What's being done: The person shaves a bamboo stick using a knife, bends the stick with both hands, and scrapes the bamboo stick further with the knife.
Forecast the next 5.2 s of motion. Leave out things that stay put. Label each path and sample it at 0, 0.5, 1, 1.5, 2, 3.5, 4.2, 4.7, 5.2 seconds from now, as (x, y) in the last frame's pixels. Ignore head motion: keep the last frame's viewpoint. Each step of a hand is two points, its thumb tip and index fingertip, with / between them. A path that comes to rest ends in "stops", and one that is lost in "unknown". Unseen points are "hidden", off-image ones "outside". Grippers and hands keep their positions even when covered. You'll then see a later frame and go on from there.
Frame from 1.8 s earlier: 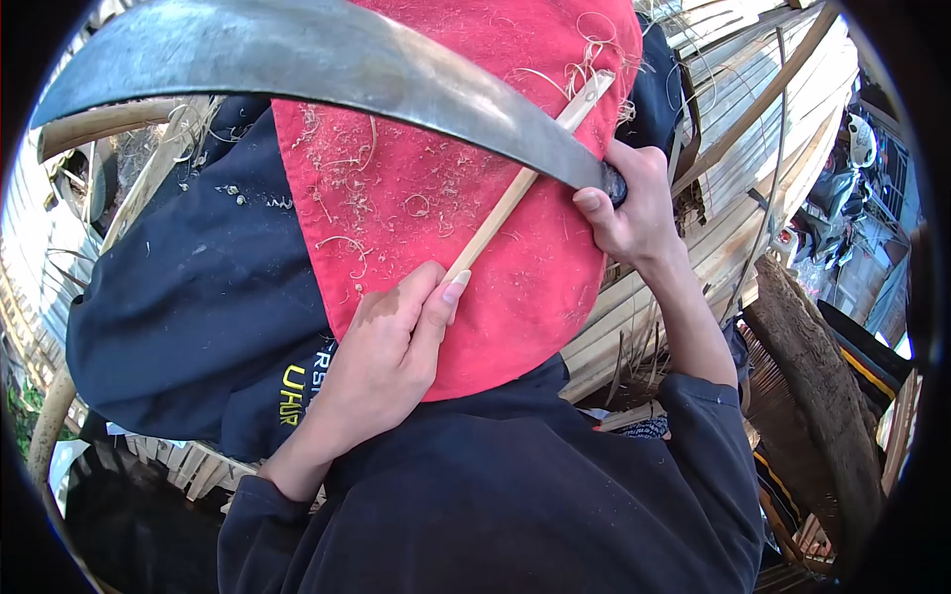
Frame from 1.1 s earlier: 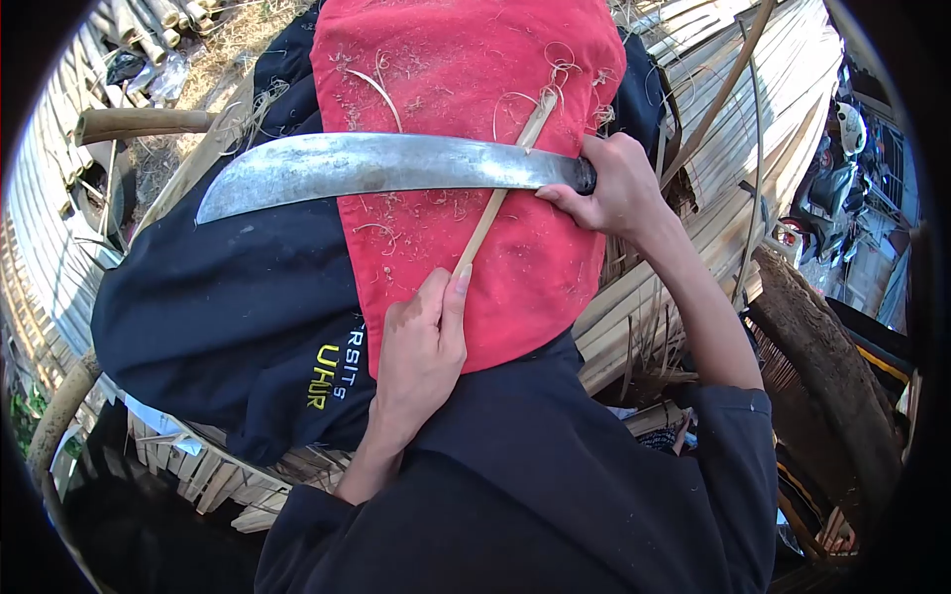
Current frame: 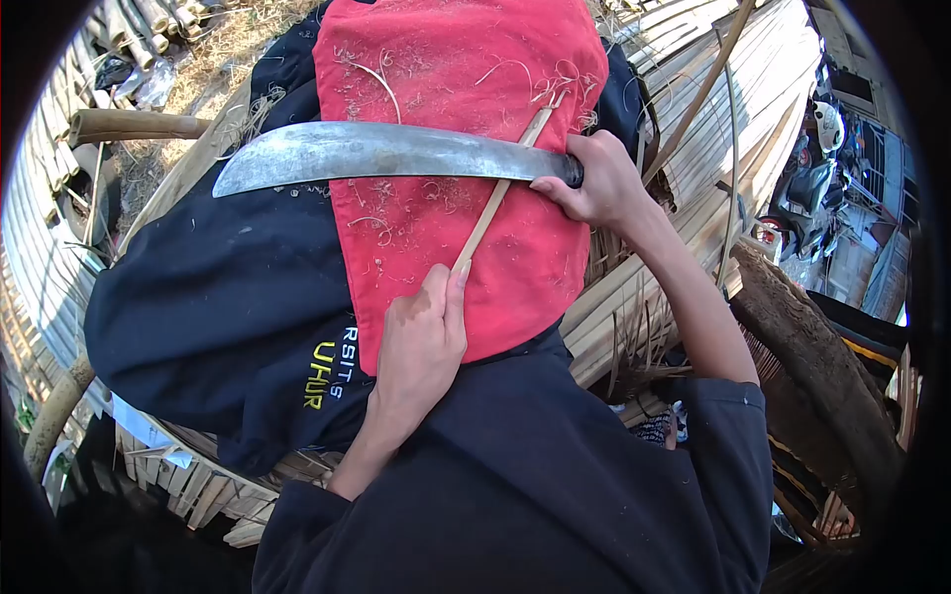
large curved steel knife: (409, 151) (427, 106) (423, 114) (481, 61) (529, 33) (410, 226) (449, 73) outside (480, 32)
thin bamboo stick: (481, 226) (438, 292) (489, 190) (400, 292) (466, 243) (455, 265) (397, 322) (500, 170) (482, 196)
left hand: (458, 277)/(451, 299) (413, 367)/(412, 389) (470, 240)/(458, 266) (379, 371)/(387, 410) (451, 258)/(441, 312) (434, 322)/(442, 357) (375, 392)/(387, 429) (464, 205)/(467, 254) (439, 260)/(436, 287)
right hand: (526, 189)/(578, 168) (534, 165)/(569, 149) (535, 174)/(582, 163) (540, 144)/(579, 155) (582, 129)/(605, 160) (517, 223)/(577, 180) (537, 155)/(572, 151) (601, 125)/(616, 143) (550, 127)/(580, 133)

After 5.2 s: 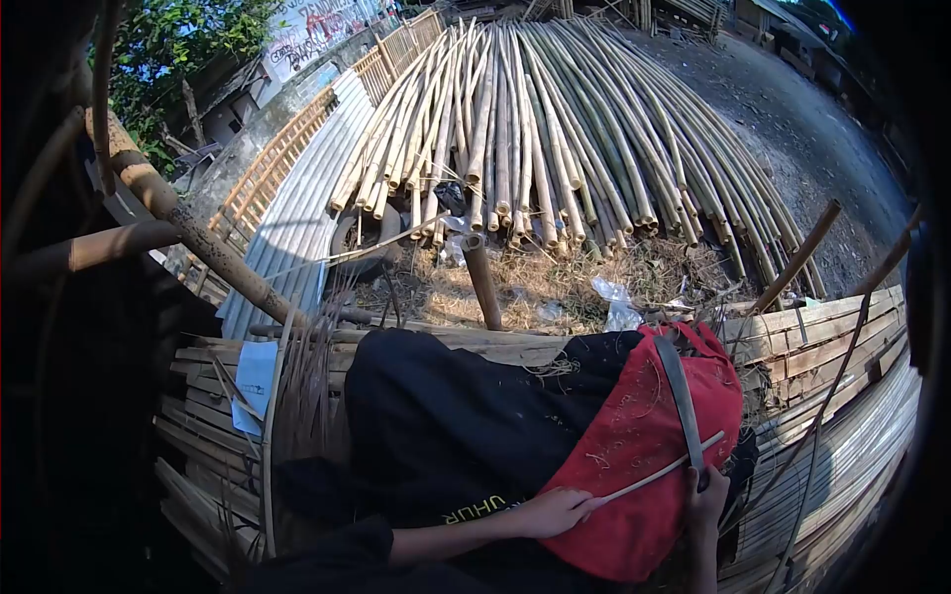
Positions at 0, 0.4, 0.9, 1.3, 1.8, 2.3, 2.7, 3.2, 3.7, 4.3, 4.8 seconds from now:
large curved steel knife: (684, 404) (682, 402) (657, 431) (653, 437) (663, 413) (619, 451) (656, 420) (654, 421) (630, 441) (600, 469) (646, 428)
thin bamboo stick: (639, 484) (641, 484) (660, 475) (650, 482) (644, 484) (615, 510) (594, 526) (610, 520) (645, 500) (633, 500) (573, 512)
left hand: (601, 501)/(581, 517) (636, 483)/(618, 504) (632, 491)/(616, 502) (616, 502)/(602, 511) (611, 506)/(591, 521) (585, 528)/(564, 548) (538, 551)/(513, 568) (573, 547)/(552, 555) (656, 493)/(645, 511) (631, 501)/(616, 520) (553, 525)/(538, 547)
right hand: (686, 471)/(699, 483) (685, 471)/(698, 484) (671, 491)/(689, 506) (674, 492)/(692, 509) (678, 479)/(695, 496) (657, 499)/(689, 503) (675, 481)/(693, 490) (678, 486)/(690, 499) (663, 499)/(686, 502) (651, 507)/(686, 501) (667, 489)/(692, 493)

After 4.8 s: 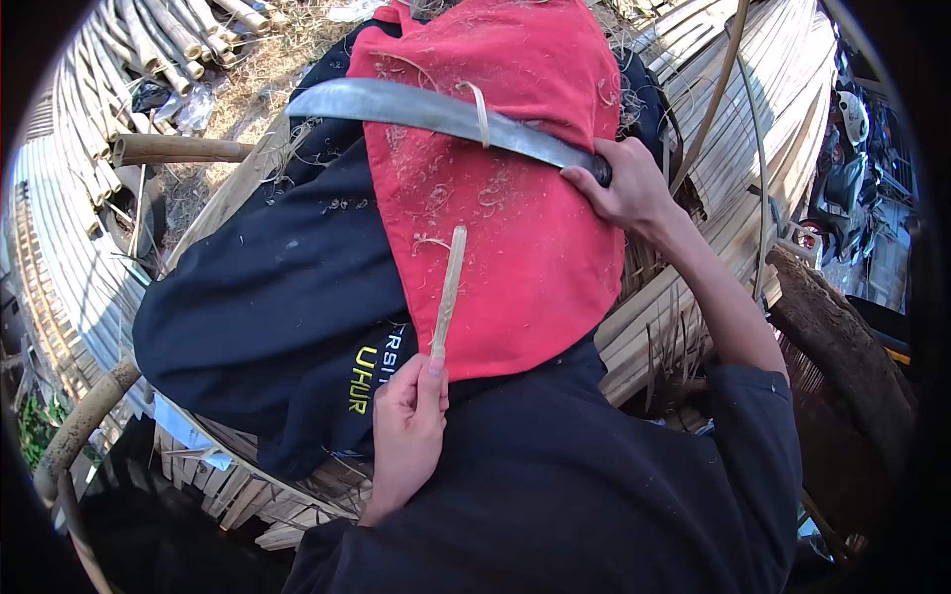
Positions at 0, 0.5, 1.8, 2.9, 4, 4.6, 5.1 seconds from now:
large curved steel knife: (461, 120) (456, 124) (460, 104) (463, 100) (446, 107) (536, 44) (456, 135)
thin bamboo stick: (444, 315) (518, 205) (511, 210) (448, 307) (503, 188) (491, 243) (522, 200)
left hand: (434, 357)/(443, 396) (520, 203)/(513, 244) (509, 225)/(500, 242) (438, 327)/(437, 317) (501, 204)/(499, 248) (473, 275)/(479, 305) (508, 227)/(511, 249)
right hand: (559, 183)/(601, 166) (558, 183)/(601, 173) (557, 180)/(595, 171) (552, 164)/(603, 164) (552, 184)/(603, 173) (573, 163)/(609, 170) (559, 186)/(610, 166)

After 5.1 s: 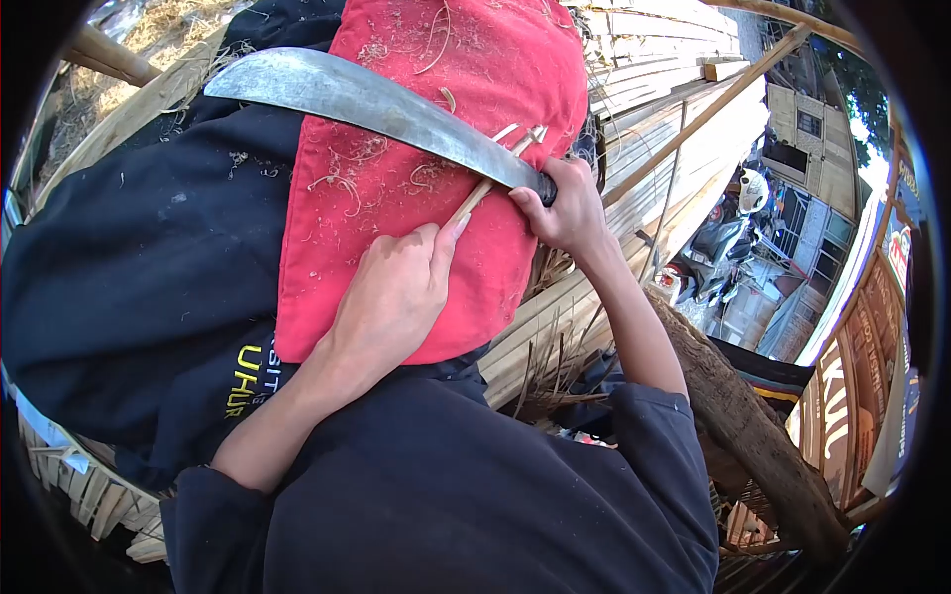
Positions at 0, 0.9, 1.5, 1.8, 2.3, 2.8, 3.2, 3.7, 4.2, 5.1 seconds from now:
large curved steel knife: (401, 116) (408, 110) (392, 122) (443, 68) (401, 112) (464, 70) (378, 136) (424, 78) (400, 96) (525, 82)
thin bamboo stick: (468, 206) (447, 216) (438, 218) (397, 251) (454, 202) (434, 241) (467, 199) (430, 236) (477, 206) (446, 208)
left hand: (451, 232)/(438, 255) (453, 228)/(429, 259) (426, 227)/(408, 292) (383, 256)/(368, 325) (451, 202)/(423, 271) (415, 267)/(402, 307) (460, 217)/(449, 219) (410, 262)/(402, 313) (460, 232)/(442, 275) (429, 236)/(407, 250)
right hand: (496, 199)/(546, 192) (504, 196)/(542, 188) (498, 196)/(535, 179) (511, 184)/(536, 176) (496, 196)/(533, 178) (517, 184)/(537, 180) (493, 202)/(543, 187) (500, 172)/(535, 169) (502, 192)/(543, 184) (556, 177)/(554, 208)

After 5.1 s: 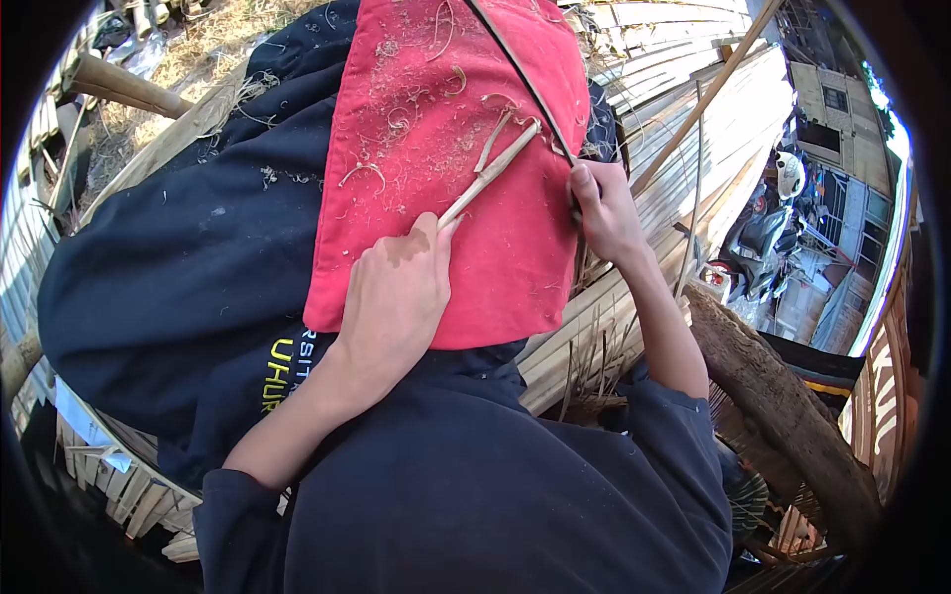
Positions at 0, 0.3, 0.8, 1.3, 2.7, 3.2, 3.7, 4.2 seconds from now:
large curved steel knife: (523, 77) (425, 111) (435, 92) (454, 87) (399, 149) (426, 91) (449, 80) (426, 97)
thin bamboo stick: (461, 203) (474, 189) (377, 289) (413, 313) (473, 216) (427, 273) (458, 198) (448, 234)
left hand: (445, 230)/(428, 246) (465, 210)/(444, 221) (372, 322)/(359, 351) (406, 311)/(384, 371) (477, 212)/(458, 274) (420, 277)/(399, 338) (449, 223)/(429, 241) (438, 247)/(429, 294)
right hand: (564, 163)/(572, 198) (509, 186)/(563, 190) (514, 176)/(553, 179) (515, 175)/(555, 187) (517, 203)/(548, 172) (518, 171)/(546, 172) (531, 172)/(553, 186) (518, 182)/(553, 186)

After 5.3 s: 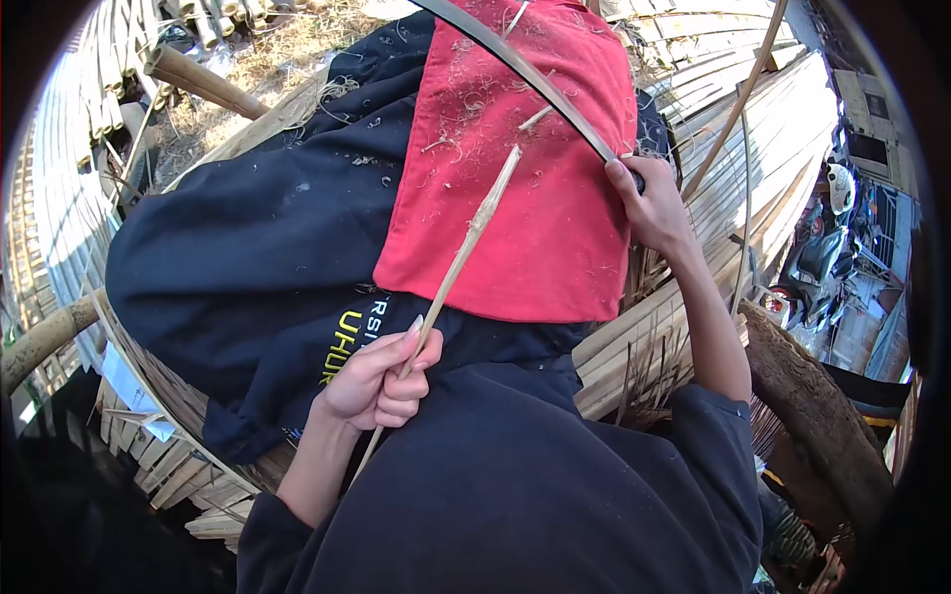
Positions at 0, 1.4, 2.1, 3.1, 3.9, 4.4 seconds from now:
large curved steel knife: (528, 71) (527, 93) (498, 149) (484, 194) (482, 213) (481, 205)
thin bamboo stick: (444, 291) (511, 235) (508, 246) (508, 240) (508, 263) (502, 261)
left hand: (410, 320)/(403, 367) (453, 323)/(441, 361) (451, 342)/(446, 381) (452, 337)/(447, 376) (452, 367)/(441, 408) (444, 364)/(428, 407)
right hand: (599, 163)/(619, 183) (595, 171)/(629, 198) (584, 206)/(633, 220) (567, 234)/(627, 229) (576, 245)/(629, 235) (572, 249)/(624, 245)

